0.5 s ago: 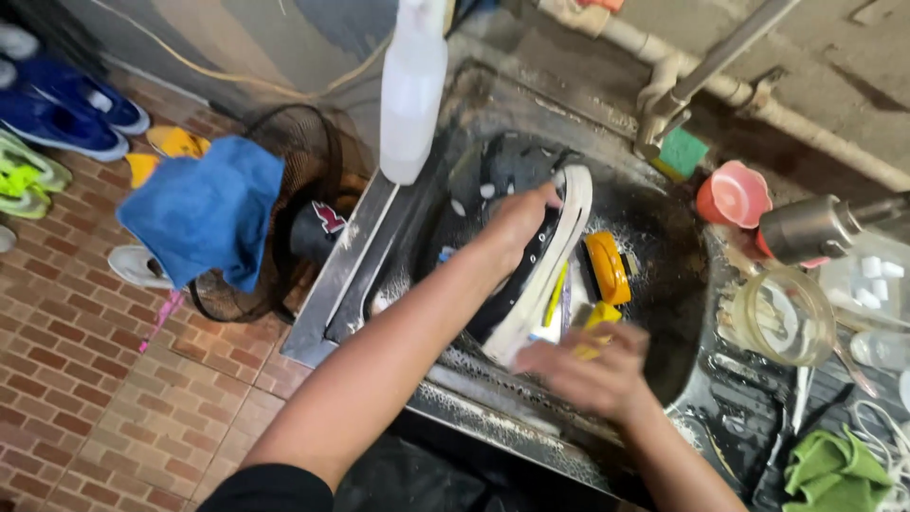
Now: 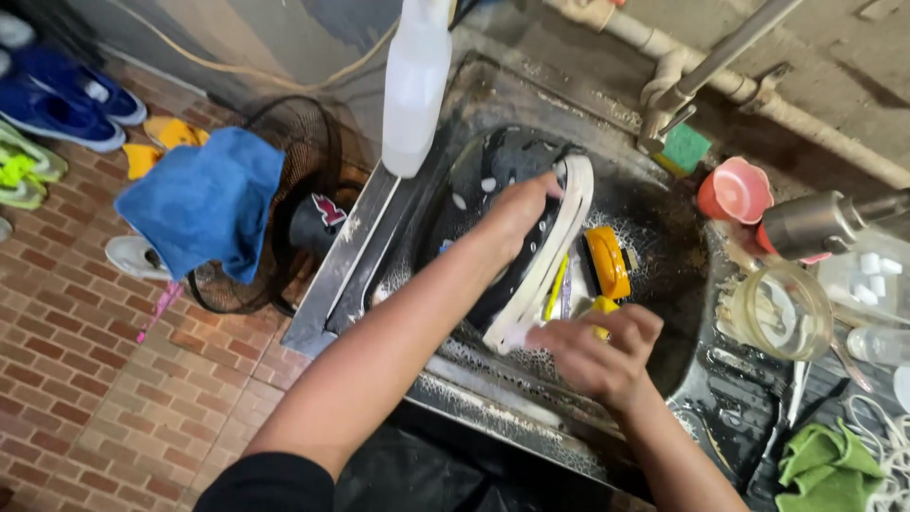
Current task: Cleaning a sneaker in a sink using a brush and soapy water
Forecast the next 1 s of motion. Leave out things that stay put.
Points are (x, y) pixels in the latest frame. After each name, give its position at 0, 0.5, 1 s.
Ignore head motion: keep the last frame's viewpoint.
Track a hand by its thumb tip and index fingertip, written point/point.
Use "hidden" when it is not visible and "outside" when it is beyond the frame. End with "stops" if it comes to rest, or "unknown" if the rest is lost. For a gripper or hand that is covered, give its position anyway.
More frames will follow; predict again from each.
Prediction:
small white sponge: (520, 338) (544, 310) (602, 255)
left hand: (570, 195)/(565, 206) (583, 199)/(575, 212) (599, 200)/(586, 216)
right hand: (522, 346)/(532, 346) (535, 318)/(541, 321) (616, 247)/(597, 265)

